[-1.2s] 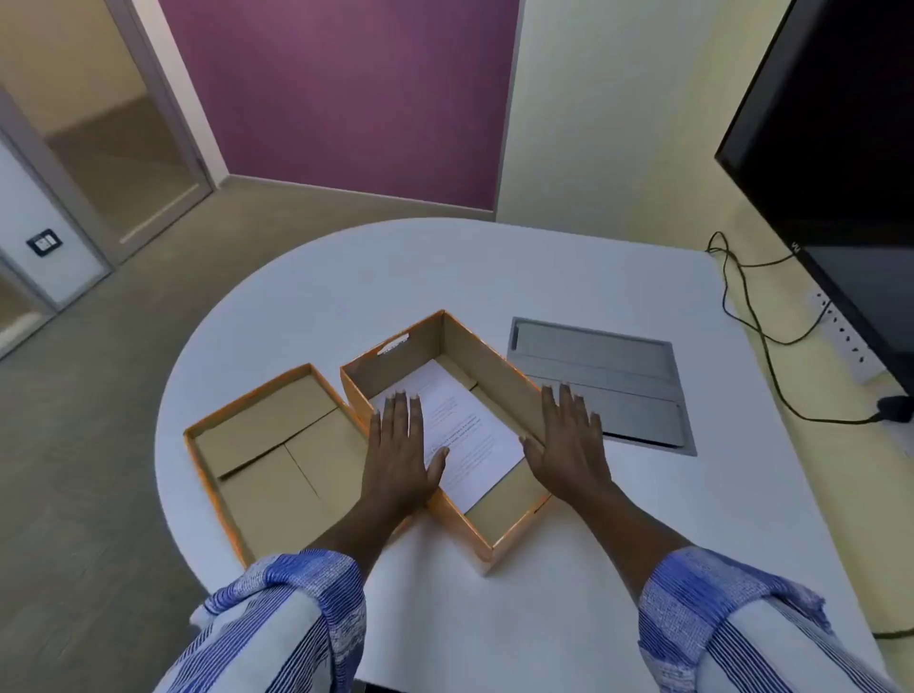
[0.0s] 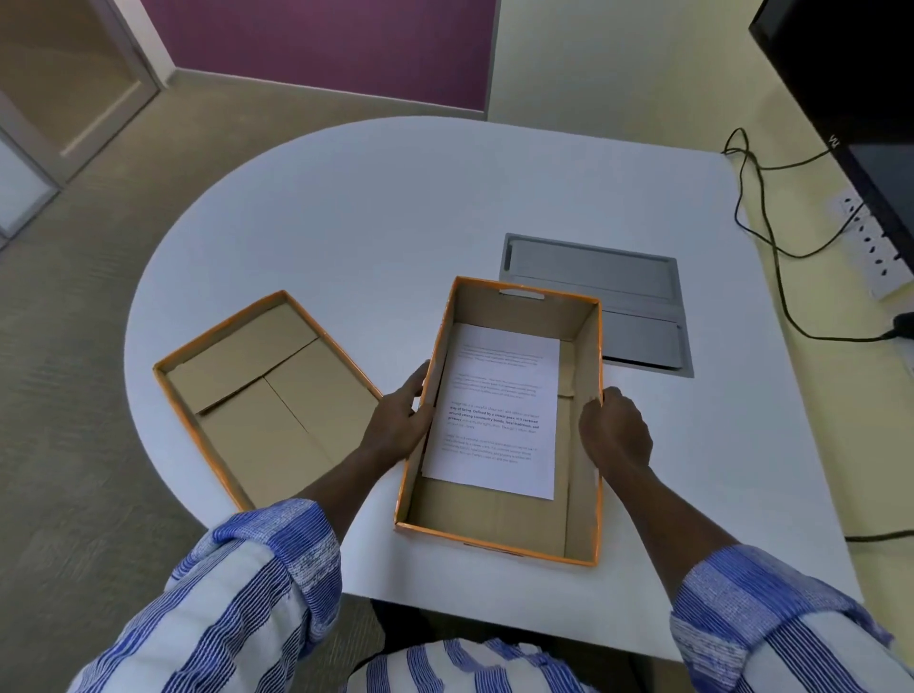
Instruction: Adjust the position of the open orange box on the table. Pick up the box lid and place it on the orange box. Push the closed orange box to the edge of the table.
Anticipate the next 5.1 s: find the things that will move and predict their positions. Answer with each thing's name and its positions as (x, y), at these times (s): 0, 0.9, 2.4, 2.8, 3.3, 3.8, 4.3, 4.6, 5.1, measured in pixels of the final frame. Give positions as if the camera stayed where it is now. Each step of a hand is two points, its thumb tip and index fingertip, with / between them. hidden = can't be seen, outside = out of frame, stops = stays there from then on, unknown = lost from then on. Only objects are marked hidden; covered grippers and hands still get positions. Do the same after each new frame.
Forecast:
orange cardboard box: (504, 421) (505, 453) stops
orange box lid: (271, 403) (276, 408) (370, 212) (488, 288) (535, 362) (514, 370) (530, 376) (534, 363) (540, 381)
left hand: (430, 395)/(430, 355) (372, 471)/(360, 467) (154, 289)/(242, 314) (326, 326)/(332, 327) (379, 396)/(358, 363) (379, 354)/(334, 345) (422, 326)/(391, 332) (426, 345)/(393, 354) (457, 422)/(423, 427)
right hand: (596, 403)/(602, 406) (409, 404)/(421, 370) (558, 144)/(519, 71) (671, 235)/(652, 178) (691, 388)/(683, 323) (656, 425)/(646, 427) (547, 429)/(545, 434) (582, 392)/(579, 386) (612, 371)/(604, 371)

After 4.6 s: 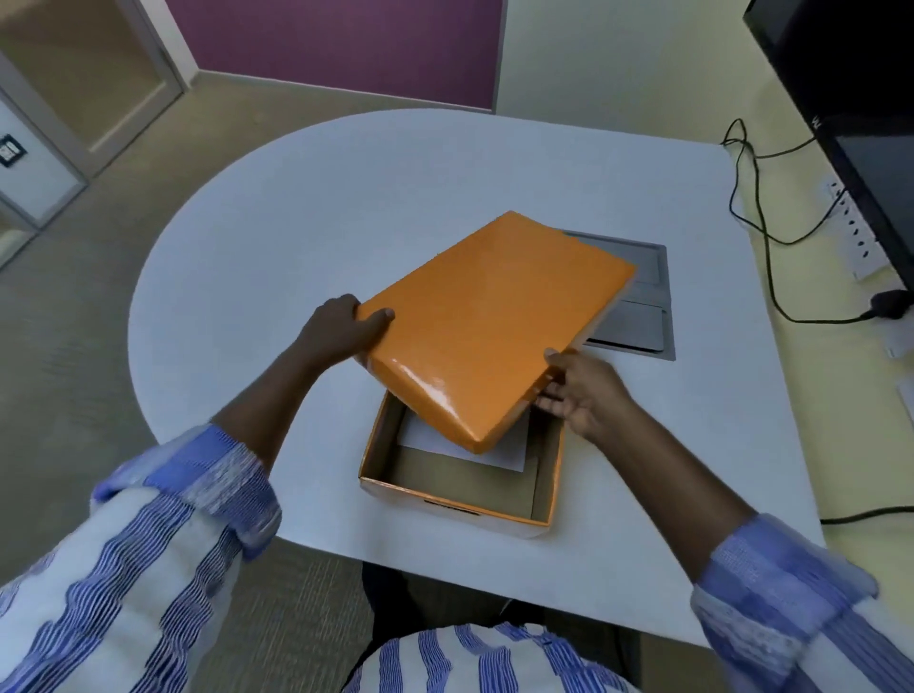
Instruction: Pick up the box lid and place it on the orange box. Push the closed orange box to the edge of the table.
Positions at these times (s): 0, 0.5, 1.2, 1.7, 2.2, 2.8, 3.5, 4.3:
orange cardboard box: (466, 436) (466, 436) (466, 436) (466, 436) (466, 436) (466, 436) (480, 392) (632, 429)
orange box lid: (493, 326) (495, 341) (486, 375) (483, 385) (482, 384) (482, 386) (483, 389) (635, 423)
left hand: (395, 310)/(367, 320) (418, 381)/(390, 388) (407, 433)/(370, 440) (423, 471)/(381, 454) (434, 489)/(380, 440) (480, 309)/(455, 266) (432, 301)/(414, 302) (569, 357)/(569, 367)
right hand: (542, 357)/(540, 352) (574, 339)/(570, 341) (527, 454)/(550, 431) (515, 500)/(544, 451) (513, 483)/(548, 437) (504, 313)/(555, 283) (560, 314)/(579, 332) (699, 370)/(701, 385)

